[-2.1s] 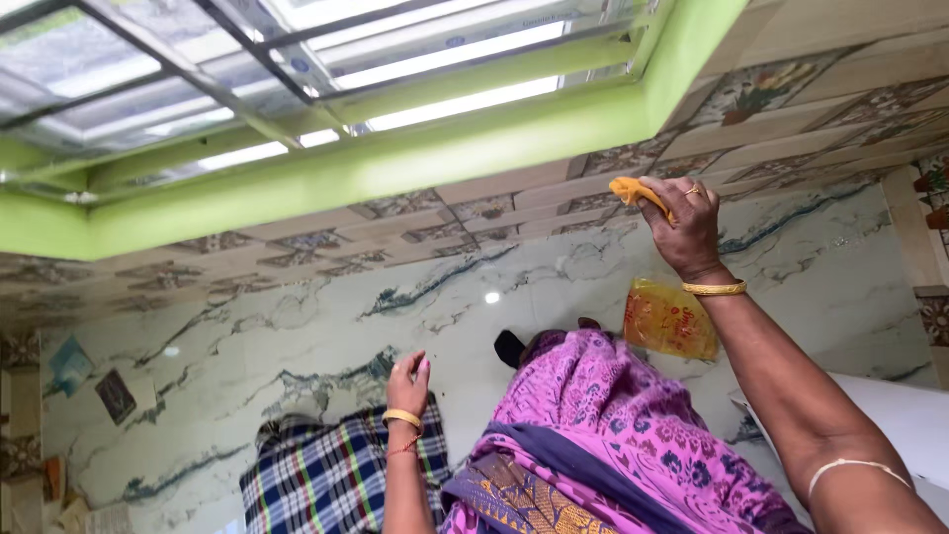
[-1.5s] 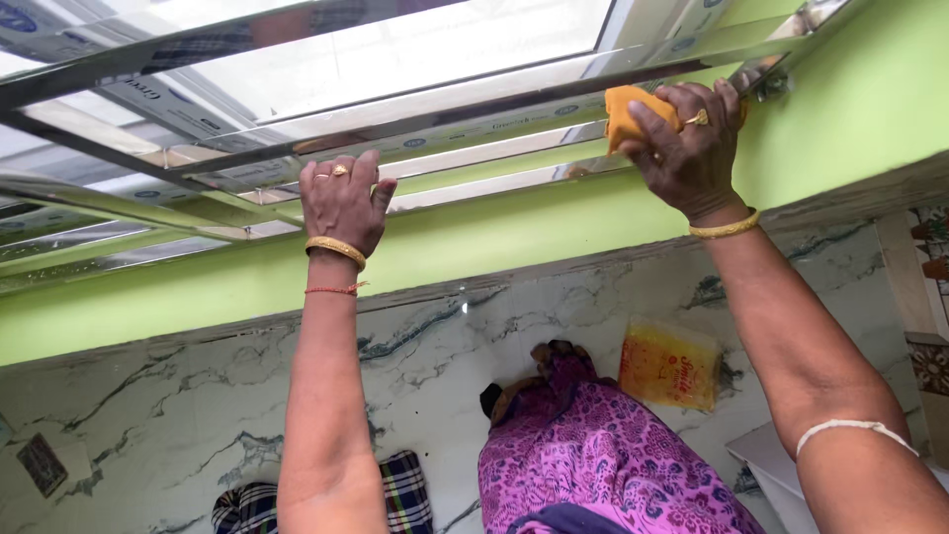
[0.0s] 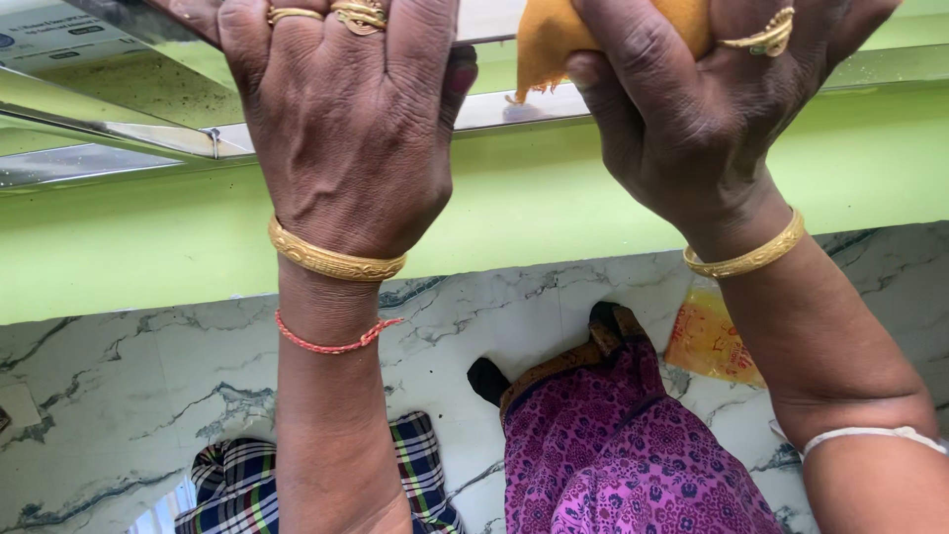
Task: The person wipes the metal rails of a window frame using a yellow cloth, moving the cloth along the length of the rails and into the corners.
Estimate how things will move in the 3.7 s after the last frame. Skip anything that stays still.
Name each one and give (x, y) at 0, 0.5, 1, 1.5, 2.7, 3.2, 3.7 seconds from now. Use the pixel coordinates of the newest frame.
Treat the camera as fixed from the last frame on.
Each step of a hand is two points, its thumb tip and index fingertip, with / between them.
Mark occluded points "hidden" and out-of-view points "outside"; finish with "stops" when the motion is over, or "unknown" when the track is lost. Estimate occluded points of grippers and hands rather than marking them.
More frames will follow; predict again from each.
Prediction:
yellow cloth: (586, 37) (605, 35) (616, 34) (670, 30) (844, 43) (927, 37) (787, 13)
left hand: (426, 79)/outside (471, 65)/outside (476, 66)/outside (578, 70)/outside (631, 58)/outside (588, 62)/(542, 13) (530, 74)/outside
right hand: (571, 92)/outside (601, 75)/outside (625, 97)/outside (647, 113)/(663, 15) (809, 99)/(853, 13) (878, 79)/outside (753, 62)/outside

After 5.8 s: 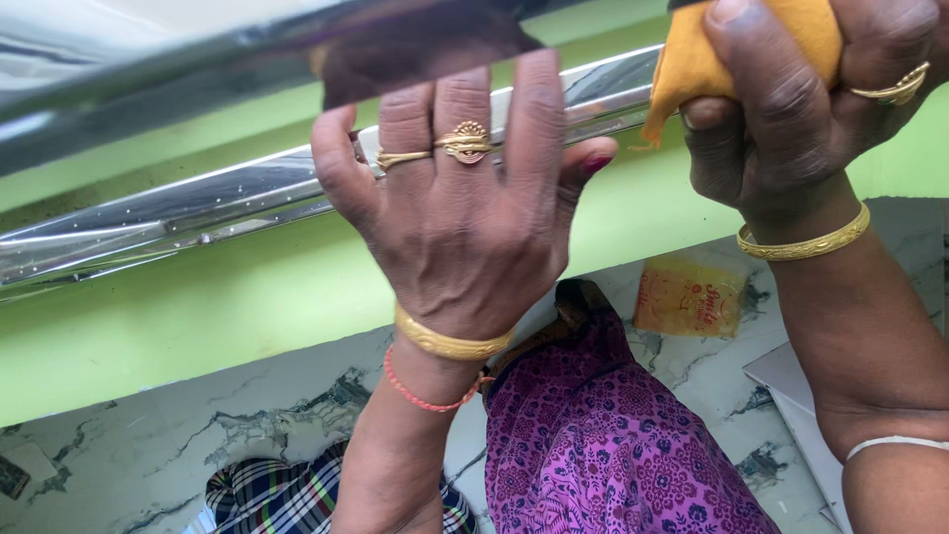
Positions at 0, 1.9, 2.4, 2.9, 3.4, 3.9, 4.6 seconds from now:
yellow cloth: (734, 56) hidden outside (675, 13) (435, 88) (466, 92) (589, 42)
left hand: (564, 141)/(507, 75) (378, 171)/(313, 122) (325, 195)/(229, 106) (301, 212)/(219, 107) (385, 185)/(316, 67) (365, 196)/(329, 68) (364, 184)/(319, 68)

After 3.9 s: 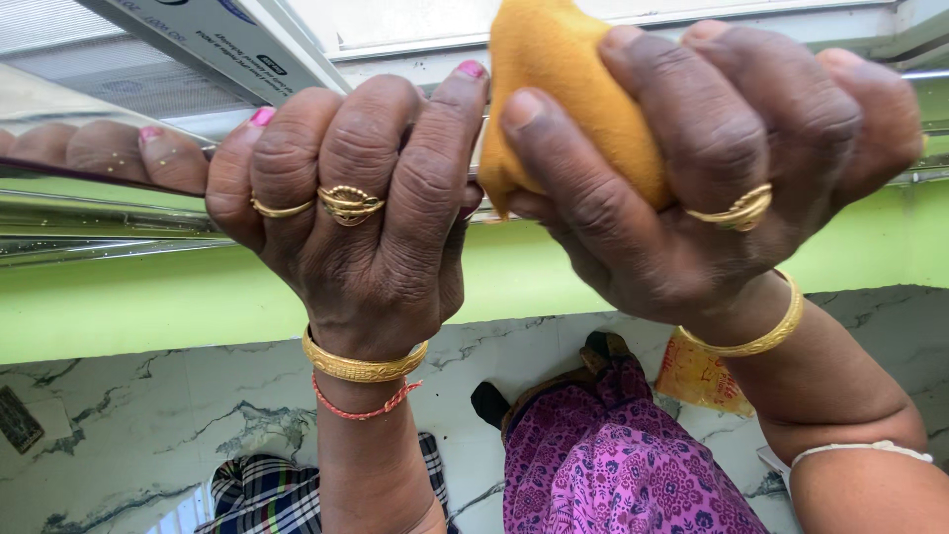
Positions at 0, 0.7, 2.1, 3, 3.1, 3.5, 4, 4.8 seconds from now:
yellow cloth: (571, 104) (680, 81) (859, 103) (813, 158) (684, 154) (592, 73) (569, 29) (885, 18)
left hand: (474, 171)/(466, 66) (473, 163)/(450, 67) (499, 204)/(462, 78) (330, 234)/(324, 147) (324, 230)/(317, 159) (385, 191)/(368, 67) (370, 152)/(334, 48) (390, 153)/(356, 83)
right hand: (564, 189)/(534, 95) (644, 184)/(641, 89) (783, 156)/(850, 53) (722, 233)/(761, 142) (630, 242)/(654, 137) (569, 168)/(537, 71) (550, 134)/(521, 52) (793, 109)/outside

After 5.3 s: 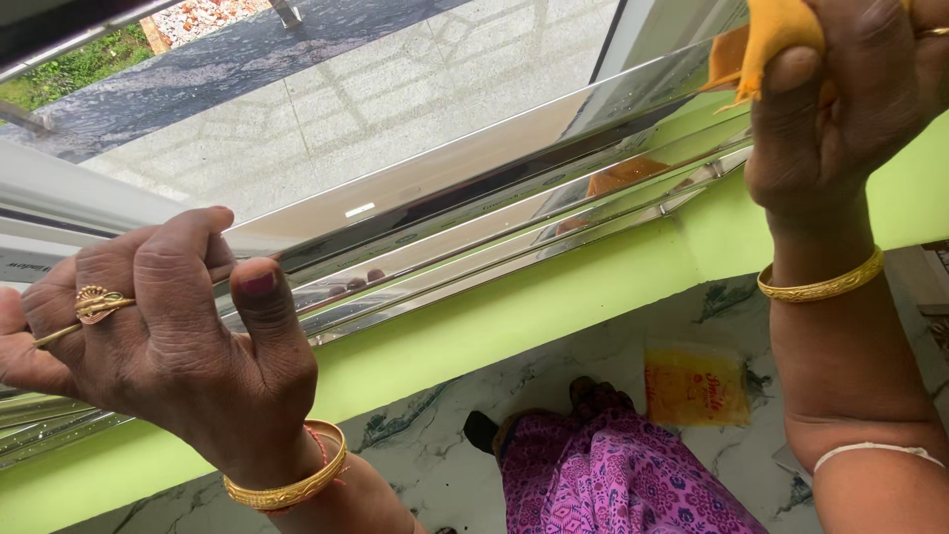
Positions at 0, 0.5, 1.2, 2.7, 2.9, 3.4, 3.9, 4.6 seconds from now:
yellow cloth: (781, 37) (683, 78) (479, 163) (338, 219) (276, 212) (400, 112) (561, 50) outside
left hand: (243, 307)/(233, 262) (250, 301)/(230, 256) (236, 345)/(175, 255) (182, 330)/(111, 256) (179, 326)/(109, 232) (133, 322)/(99, 215) (150, 338)/(117, 268) (175, 328)/(134, 276)

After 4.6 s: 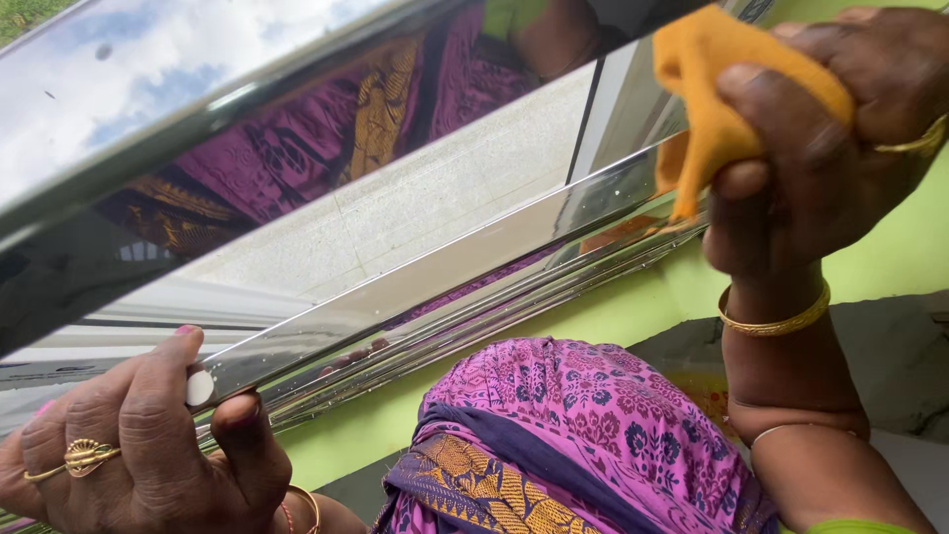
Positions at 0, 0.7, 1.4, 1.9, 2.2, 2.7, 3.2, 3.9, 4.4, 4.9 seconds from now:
yellow cloth: (734, 101) (577, 221) (280, 352) (302, 349) (343, 316) (355, 294) (432, 260) (496, 220) (611, 180) (607, 186)
left hand: (220, 420)/(186, 374) (229, 455)/(179, 399) (237, 438)/(190, 345) (227, 456)/(209, 343) (217, 460)/(199, 351) (272, 411)/(244, 308) (267, 421)/(251, 324) (333, 383)/(296, 301) (376, 365)/(329, 285) (367, 379)/(325, 296)
right hand: (694, 202)/(699, 111) (552, 303)/(540, 218) (351, 373)/(274, 366) (330, 400)/(272, 364) (382, 374)/(320, 342) (388, 351)/(346, 313) (433, 335)/(401, 278) (502, 309)/(486, 235) (606, 263)/(601, 187) (623, 253)/(627, 181)

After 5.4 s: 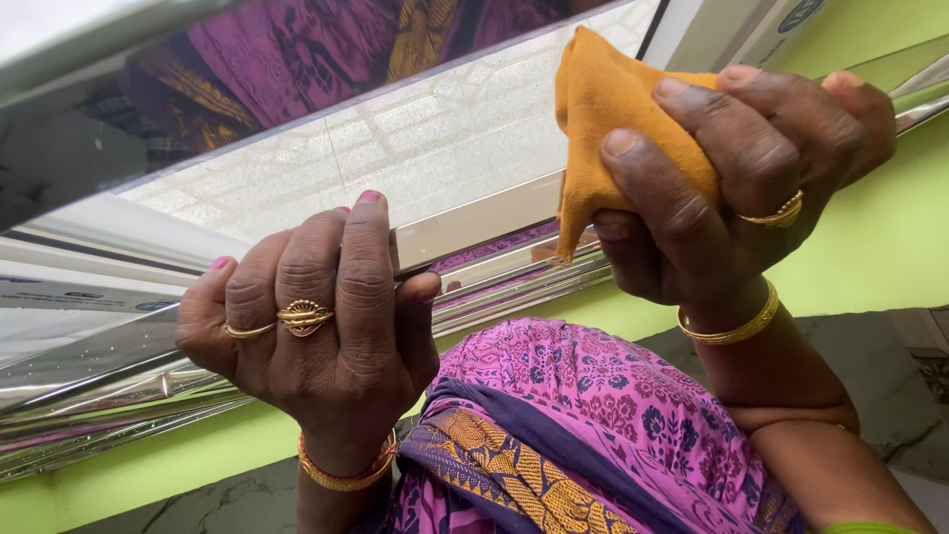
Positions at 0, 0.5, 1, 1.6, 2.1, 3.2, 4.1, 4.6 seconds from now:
yellow cloth: (630, 131) (601, 148) (506, 180) (451, 194) (655, 264) (455, 115) (598, 58) (595, 57)
left hand: (417, 282)/(370, 212) (412, 280)/(346, 214) (374, 300)/(264, 241) (368, 306)/(231, 241) (358, 364)/(256, 289) (248, 245)/(177, 141) (291, 268)/(188, 138) (406, 231)/(307, 115)
right hand: (599, 239)/(609, 154) (566, 254)/(569, 172) (474, 262)/(464, 202) (459, 263)/(427, 216) (606, 303)/(613, 315) (435, 215)/(351, 192) (531, 182)/(533, 96) (573, 177)/(574, 98)

